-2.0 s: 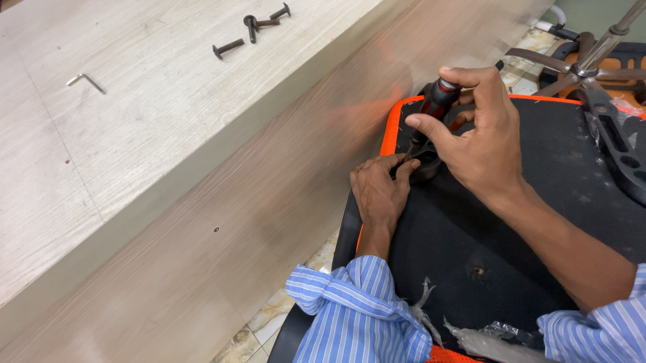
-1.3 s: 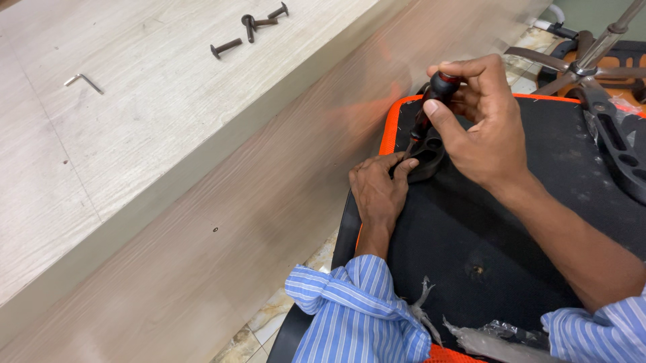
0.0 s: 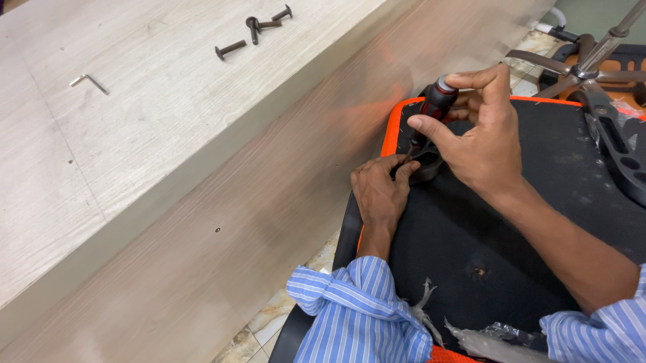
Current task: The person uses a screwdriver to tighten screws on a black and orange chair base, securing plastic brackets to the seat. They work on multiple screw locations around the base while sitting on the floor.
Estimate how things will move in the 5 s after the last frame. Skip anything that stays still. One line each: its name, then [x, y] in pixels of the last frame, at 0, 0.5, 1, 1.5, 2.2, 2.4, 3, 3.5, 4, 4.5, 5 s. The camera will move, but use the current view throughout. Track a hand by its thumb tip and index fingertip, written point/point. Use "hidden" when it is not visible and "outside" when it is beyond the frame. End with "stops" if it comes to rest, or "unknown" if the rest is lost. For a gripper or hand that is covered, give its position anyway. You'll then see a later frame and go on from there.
black and red screwdriver: [429, 115] [425, 118] [436, 113] [431, 111] [425, 112] [408, 118] [409, 115] [406, 118] [434, 110] [420, 123] [433, 116]
right hand: [413, 119]/[455, 79] [410, 116]/[453, 83] [434, 111]/[465, 70] [422, 111]/[457, 75] [412, 110]/[448, 76] [400, 107]/[421, 73] [402, 110]/[422, 72] [401, 116]/[419, 76] [417, 111]/[458, 63] [405, 127]/[436, 81] [415, 116]/[455, 72]

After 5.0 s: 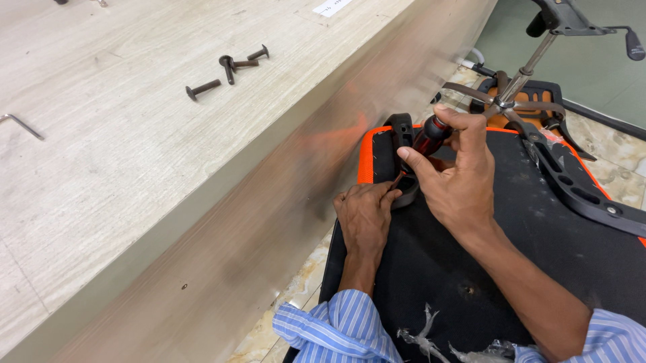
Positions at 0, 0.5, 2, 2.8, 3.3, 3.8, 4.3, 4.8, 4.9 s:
black and red screwdriver: [419, 151] [411, 153] [402, 152] [407, 144] [413, 145] [415, 143] [391, 155] [407, 140] [405, 139]
right hand: [401, 151]/[438, 112] [393, 154]/[424, 112] [381, 147]/[408, 107] [399, 138]/[411, 107] [404, 130]/[420, 107] [394, 143]/[430, 108] [388, 153]/[393, 114] [391, 134]/[413, 98] [393, 133]/[409, 95]

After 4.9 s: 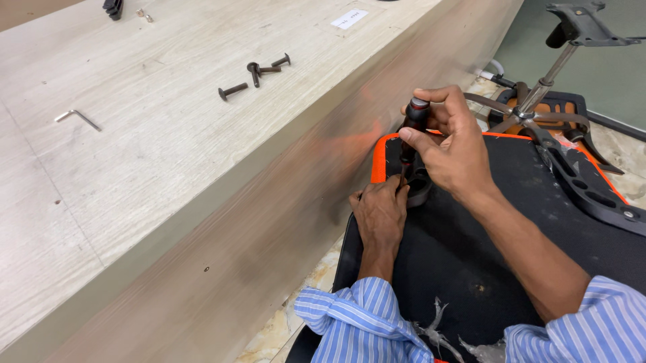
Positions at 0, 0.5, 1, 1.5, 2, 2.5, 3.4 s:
left hand: [408, 188]/[400, 180] [407, 186]/[401, 178] [407, 186]/[400, 181] [402, 181]/[404, 168] [412, 182]/[405, 175] [402, 182]/[403, 174] [413, 181]/[405, 183]

